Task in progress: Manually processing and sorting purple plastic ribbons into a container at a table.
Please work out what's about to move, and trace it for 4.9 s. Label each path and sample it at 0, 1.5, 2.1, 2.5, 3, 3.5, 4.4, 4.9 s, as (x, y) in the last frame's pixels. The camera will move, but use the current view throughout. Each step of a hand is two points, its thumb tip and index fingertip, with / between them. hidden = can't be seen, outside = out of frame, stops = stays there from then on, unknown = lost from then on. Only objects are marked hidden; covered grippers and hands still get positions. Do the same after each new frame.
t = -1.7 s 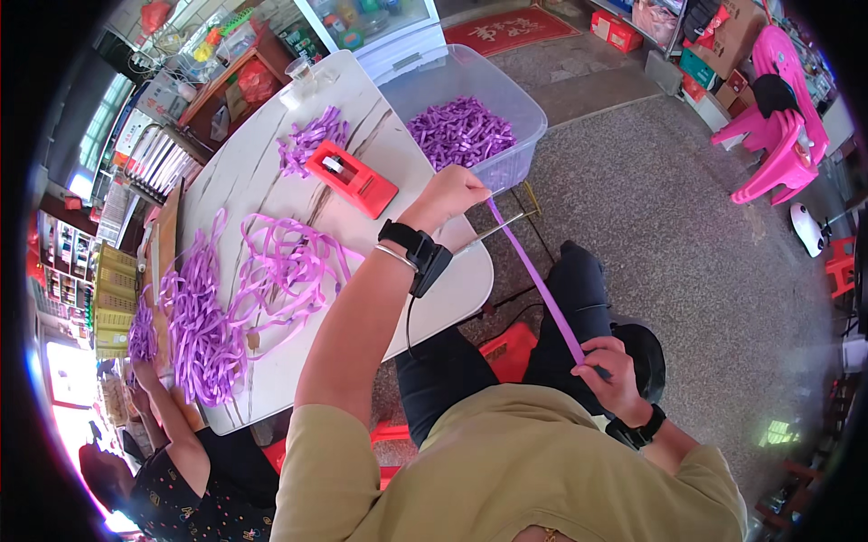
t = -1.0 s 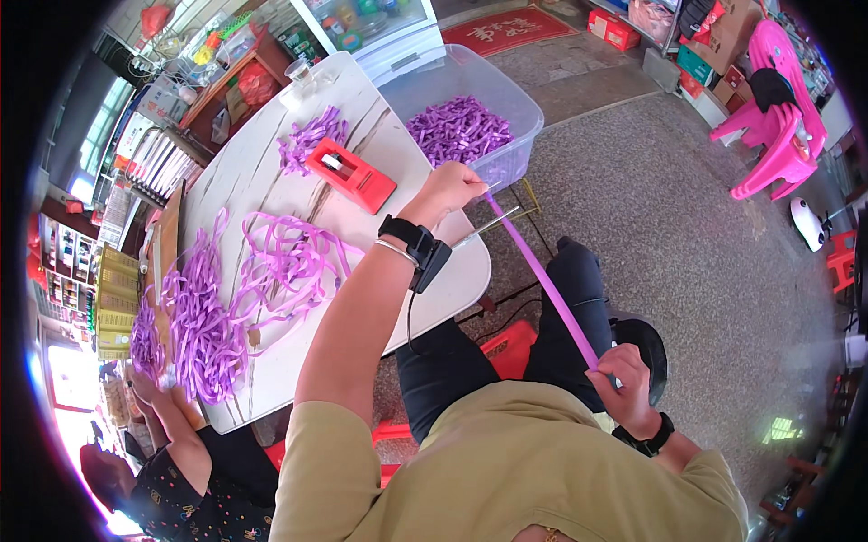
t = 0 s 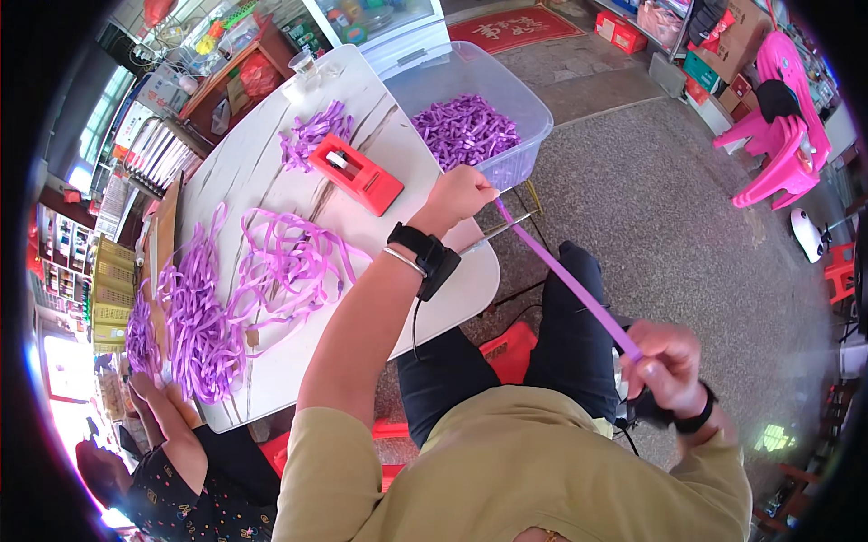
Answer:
purple ribbon loop: (566, 278) (525, 251) (496, 189) (506, 217) (506, 214) (505, 210) (515, 228) (476, 212)
piece of clear tape: hidden hidden hidden hidden hidden hidden (358, 164) (392, 189)
left hand: (494, 195)/(482, 197) (494, 200)/(487, 199) (478, 189)/(475, 190) (490, 195)/(483, 195) (500, 214)/(505, 224) (502, 238)/(514, 236) (516, 244)/(506, 250) (513, 246)/(505, 262)
right hand: (643, 364)/(631, 357) (561, 303)/(552, 312) (491, 141)/(476, 153) (506, 206)/(498, 214) (519, 234)/(518, 236) (527, 215)/(533, 206) (371, 170)/(383, 176) (390, 193)/(405, 197)

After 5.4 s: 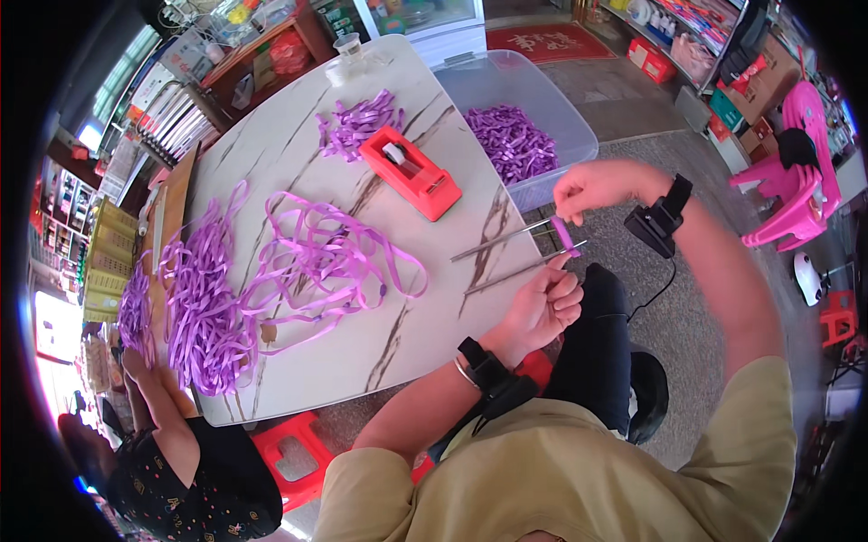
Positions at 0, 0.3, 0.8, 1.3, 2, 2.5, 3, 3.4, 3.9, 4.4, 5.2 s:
purple ribbon loop: (564, 236) (569, 247) (573, 252) (570, 246) (562, 239) stops
piece of clear tape: (560, 214) (564, 239) hidden hidden hidden hidden hidden hidden hidden hidden hidden
right hand: (558, 215)/(567, 221) (562, 236)/(569, 233) (554, 229)/(554, 227) (556, 234)/(562, 217) (567, 233)/(559, 239) (549, 248)/(531, 246) (558, 244)/(546, 250) (568, 229)/(560, 235) (573, 219)/(563, 236) (567, 225)/(572, 226) (575, 221)/(583, 225)

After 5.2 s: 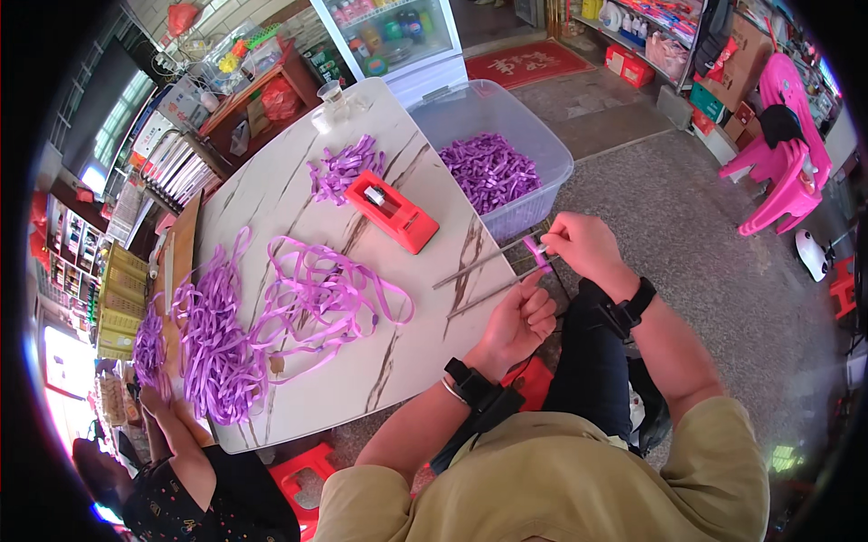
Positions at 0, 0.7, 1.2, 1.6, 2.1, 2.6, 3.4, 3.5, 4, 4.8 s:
purple ribbon loop: (537, 253) (534, 260) (535, 259) (539, 259) (538, 256) (537, 254) (534, 258) (537, 260) (543, 257) (513, 183)
left hand: (534, 288)/(545, 271) (531, 292)/(545, 273) (533, 293)/(546, 272) (536, 290)/(544, 276) (535, 284)/(537, 283) (538, 283)/(543, 275) (532, 290)/(549, 275) (532, 292)/(550, 276) (526, 296)/(550, 279) (503, 297)/(528, 291)
right hand: (547, 239)/(557, 241) (526, 264)/(519, 268) (524, 261)/(514, 269) (531, 245)/(536, 242) (528, 247)/(525, 242) (542, 245)/(544, 241) (536, 244)/(523, 252) (534, 245)/(522, 253) (536, 247)/(533, 258) (504, 176)/(501, 173)

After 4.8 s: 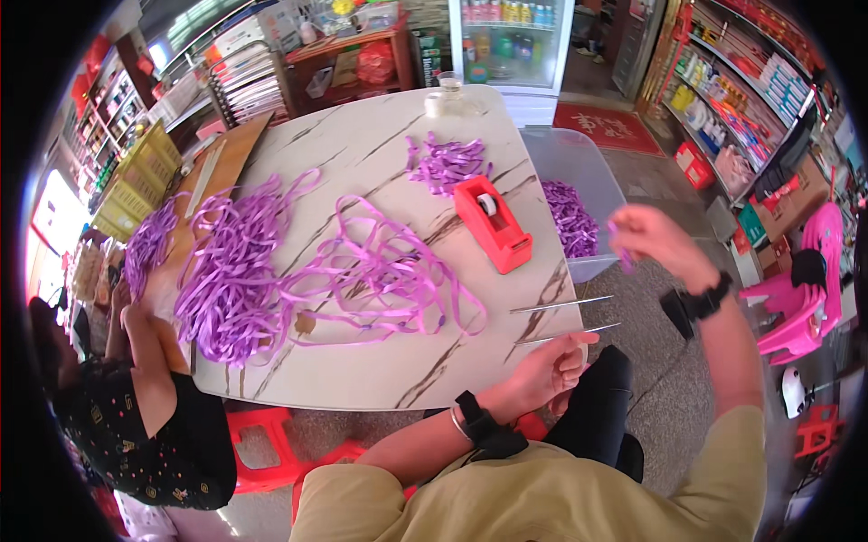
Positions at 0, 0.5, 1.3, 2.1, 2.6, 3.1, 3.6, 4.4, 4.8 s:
purple ribbon loop: (461, 305) (461, 305) (510, 267) (662, 368) (639, 368) (648, 361) (638, 360) stops
left hand: (574, 340)/(595, 342) (419, 303)/(425, 315) (436, 292)/(445, 283) (594, 348)/(607, 327) (637, 365)/(648, 345) (624, 362)/(628, 350) (625, 329)/(627, 351) (623, 337)/(621, 349) (620, 316)/(627, 344)
right hand: (617, 240)/(613, 235) (442, 242)/(448, 254) (506, 234)/(500, 233) (713, 389)/(701, 373) (649, 364)/(656, 327) (663, 342)/(654, 337) (657, 341)/(648, 338) (666, 335)/(643, 348) (656, 337)/(643, 339)

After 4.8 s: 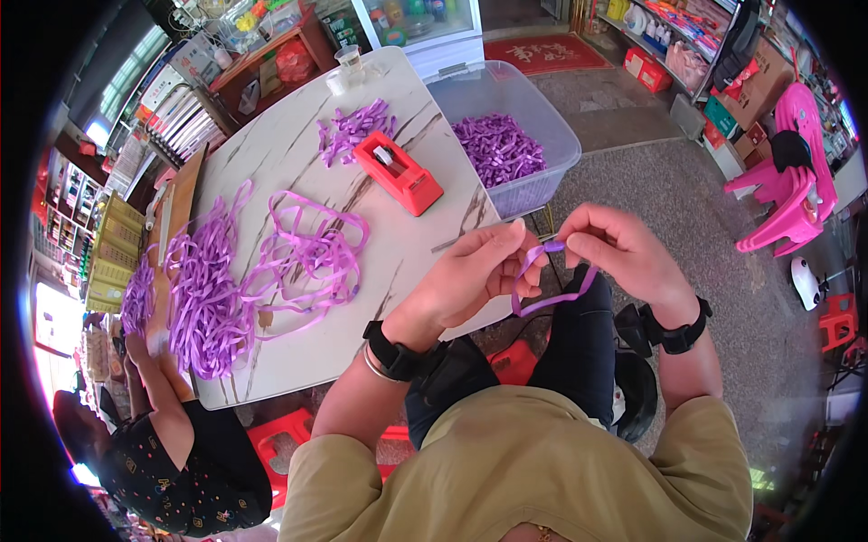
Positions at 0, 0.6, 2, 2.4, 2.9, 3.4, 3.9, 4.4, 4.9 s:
purple ribbon loop: (549, 275) (560, 251) (590, 225) (600, 229) (606, 260) (573, 272) (583, 283) (592, 261) (577, 235)
left hand: (515, 225)/(539, 255) (527, 218)/(572, 231) (479, 252)/(499, 256) (485, 273)/(507, 283) (581, 224)/(592, 247) (572, 235)/(575, 251) (583, 257)/(577, 261) (597, 236)/(592, 248) (532, 183)/(526, 189)
right hand: (573, 240)/(562, 246) (591, 210)/(583, 217) (689, 157)/(682, 159) (706, 162)/(702, 169) (616, 228)/(614, 237) (606, 239)/(599, 253) (623, 234)/(619, 272) (627, 238)/(618, 260) (571, 212)/(568, 219)

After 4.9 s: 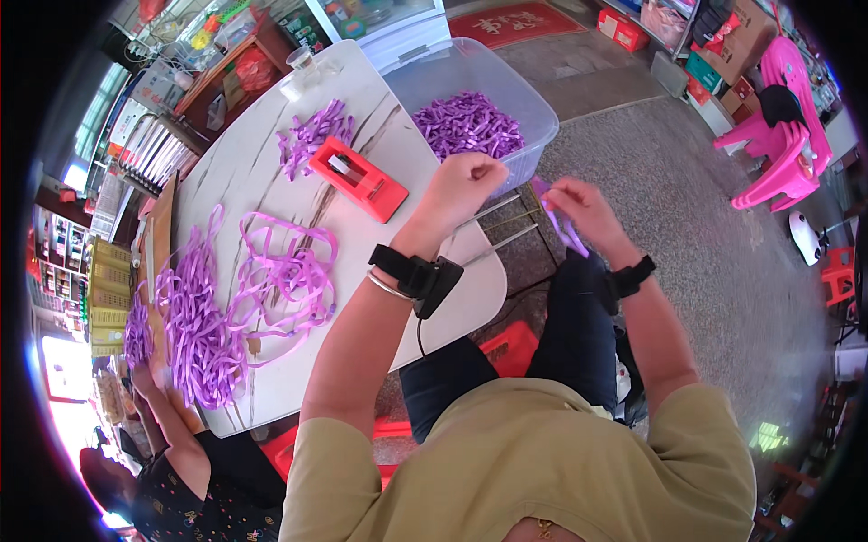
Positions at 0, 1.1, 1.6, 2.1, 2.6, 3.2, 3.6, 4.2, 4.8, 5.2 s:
purple ribbon loop: (560, 220) (514, 227) (511, 238) (551, 287) (554, 291) (562, 293) (569, 296) (555, 290) (562, 294) (574, 294)
left hand: (503, 170)/(498, 176) (499, 204)/(487, 200) (499, 204)/(490, 201) (498, 202)/(493, 198) stops
right hand: (552, 196)/(549, 203) (513, 221)/(507, 225) (531, 257)/(524, 259) (591, 380)/(587, 380) (597, 379)/(590, 384) (613, 387)/(605, 395) (626, 389)/(619, 397) (602, 369)/(594, 384) (620, 379)/(610, 398) (636, 388)/(623, 395)

